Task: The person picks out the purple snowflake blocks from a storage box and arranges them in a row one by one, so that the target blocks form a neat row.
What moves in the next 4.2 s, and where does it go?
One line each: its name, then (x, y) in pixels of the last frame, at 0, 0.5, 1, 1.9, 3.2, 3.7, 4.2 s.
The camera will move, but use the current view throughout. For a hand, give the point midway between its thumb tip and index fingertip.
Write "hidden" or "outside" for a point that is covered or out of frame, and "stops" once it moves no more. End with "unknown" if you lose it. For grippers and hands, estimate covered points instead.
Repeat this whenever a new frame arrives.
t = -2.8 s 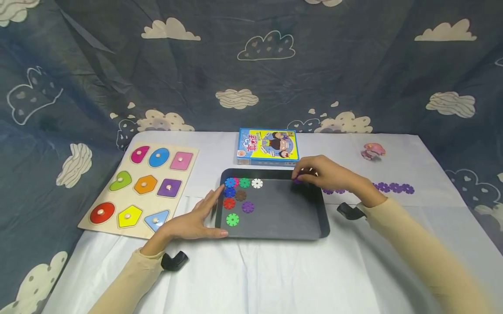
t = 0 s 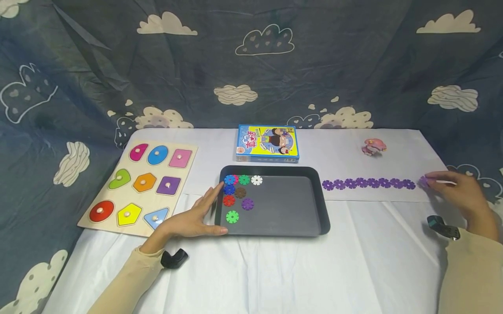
right hand: (431, 177) (431, 180) (431, 182) (434, 183) (382, 157) (332, 160) (296, 173)

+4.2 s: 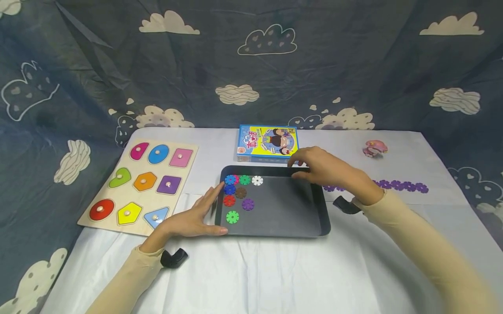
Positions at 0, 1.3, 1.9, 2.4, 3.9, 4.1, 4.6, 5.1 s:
purple snowflake block: (248, 204) (248, 205) (258, 198) (294, 181) (434, 176) (438, 179) (437, 187) (436, 187)
right hand: (297, 174) (256, 207) (264, 202) (300, 181) (442, 175) (447, 178) (453, 186) (451, 186)

